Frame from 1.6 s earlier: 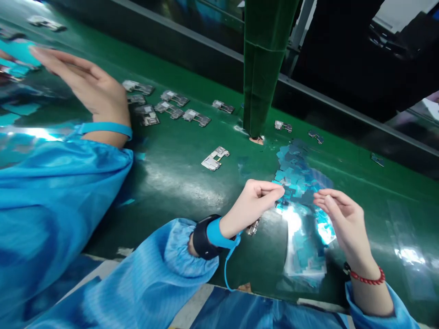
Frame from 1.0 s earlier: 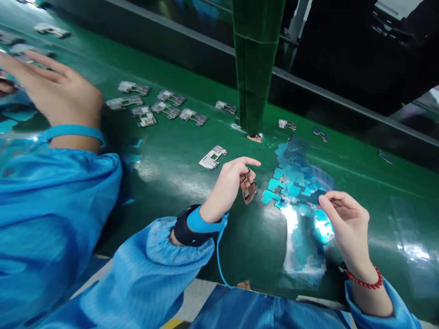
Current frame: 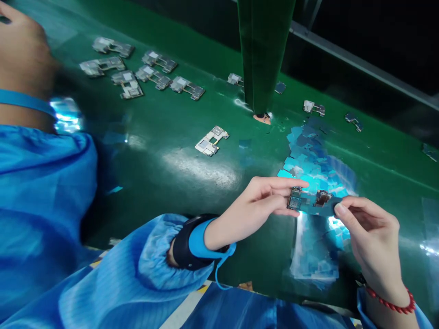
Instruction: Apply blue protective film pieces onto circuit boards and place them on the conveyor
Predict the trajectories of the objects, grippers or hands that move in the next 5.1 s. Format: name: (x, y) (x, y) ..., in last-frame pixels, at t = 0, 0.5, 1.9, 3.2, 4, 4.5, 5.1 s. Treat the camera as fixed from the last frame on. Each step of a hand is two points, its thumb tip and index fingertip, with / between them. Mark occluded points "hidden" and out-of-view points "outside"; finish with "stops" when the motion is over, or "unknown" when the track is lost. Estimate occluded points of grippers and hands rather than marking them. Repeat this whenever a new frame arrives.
blue protective film piece: (320, 207) (318, 208) (312, 206) (313, 206) (311, 207) (311, 206) (312, 203)
left hand: (296, 201)/(313, 186) (298, 210)/(317, 189) (299, 208)/(319, 190) (305, 204)/(312, 190) (305, 200)/(311, 188) stops
right hand: (333, 210)/(336, 207) (330, 210)/(333, 211) (329, 211)/(332, 213) (329, 211)/(331, 215) (328, 210)/(332, 213) (328, 212)/(333, 215) (341, 210)/(338, 213)

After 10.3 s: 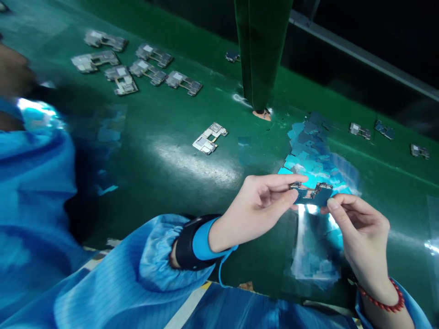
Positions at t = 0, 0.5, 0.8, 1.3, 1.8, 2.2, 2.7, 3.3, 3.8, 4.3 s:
circuit board with copper patch: (311, 193) (311, 193) (311, 193) (311, 193) (313, 192) (316, 194) (318, 195) (323, 213) (321, 213) (320, 210)
blue protective film piece: (312, 196) (312, 197) (312, 197) (312, 196) (314, 196) (317, 197) (320, 200) (326, 218) (324, 217) (322, 214)
left hand: (299, 194)/(308, 181) (301, 193)/(309, 179) (300, 194)/(310, 180) (303, 200)/(307, 180) (302, 199)/(308, 179) (303, 203)/(310, 182) (303, 201)/(306, 179) (316, 210)/(313, 185) (310, 206)/(311, 181) (305, 196)/(311, 175)
right hand: (326, 202)/(327, 207) (326, 203)/(326, 208) (326, 203)/(327, 207) (325, 203)/(327, 207) (324, 200)/(326, 206) (325, 200)/(326, 207) (329, 198)/(326, 204) (332, 197)/(313, 210) (346, 195)/(317, 206) (333, 197)/(314, 207)

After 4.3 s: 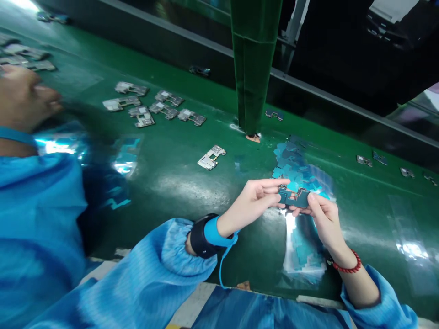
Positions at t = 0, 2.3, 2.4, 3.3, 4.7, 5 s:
circuit board with copper patch: (294, 197) (408, 155) stops
blue protective film piece: (295, 200) (407, 157) stops
circuit board with silver shields: hidden hidden (362, 151) (286, 184) (269, 191) (268, 190)
left hand: (287, 194)/(292, 181) (291, 185)/(293, 190) (295, 199)/(299, 202) (296, 193)/(296, 175) (278, 184)/(281, 187) (280, 185)/(281, 188)

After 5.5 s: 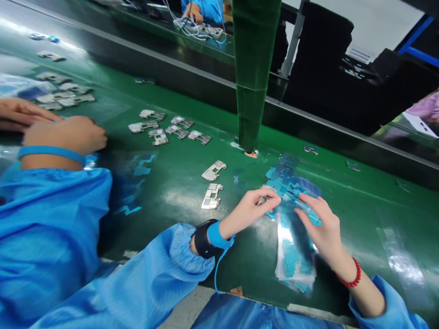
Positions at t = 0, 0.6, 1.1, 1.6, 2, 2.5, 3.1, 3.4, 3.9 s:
circuit board with silver shields: (264, 200) (266, 209) (263, 206) (259, 193) (252, 181) (259, 191) (258, 187) (262, 190) (267, 188)
blue protective film piece: hidden hidden (320, 193) (274, 195) (275, 192) (276, 197) (284, 180) (279, 185) (286, 184)
left hand: (282, 200)/(281, 206) (284, 212)/(286, 215) (278, 205)/(276, 212) (270, 186)/(272, 195) (265, 185)/(262, 192) (270, 200)/(268, 205) (265, 185)/(263, 175) (270, 191)/(267, 179) (274, 191)/(270, 183)
right hand: (300, 211)/(299, 199) (293, 201)/(289, 205) (332, 187)/(321, 190) (283, 204)/(267, 199) (283, 191)/(276, 188) (279, 195)/(280, 197) (290, 179)/(292, 179) (282, 184)/(281, 188) (285, 184)/(287, 187)

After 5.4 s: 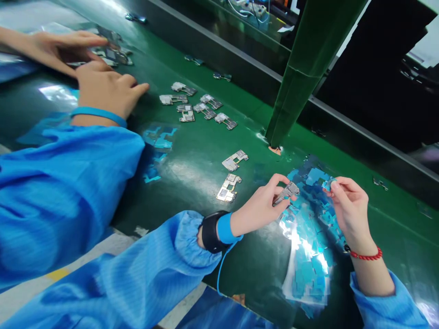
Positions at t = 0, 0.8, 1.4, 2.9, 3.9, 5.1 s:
circuit board with silver shields: (287, 193) (295, 197) (302, 205) stops
blue protective film piece: (327, 186) (322, 200) (305, 205) (302, 204) stops
left hand: (293, 201)/(293, 189) (294, 194)/(299, 186) (287, 205)/(303, 195) (288, 210)/(304, 195) (297, 206)/(304, 196) (295, 208)/(302, 196)
right hand: (332, 184)/(333, 183) (339, 208)/(341, 207) (319, 207)/(322, 207) (318, 208)/(319, 207) (317, 209)/(319, 208) (313, 210)/(317, 207)

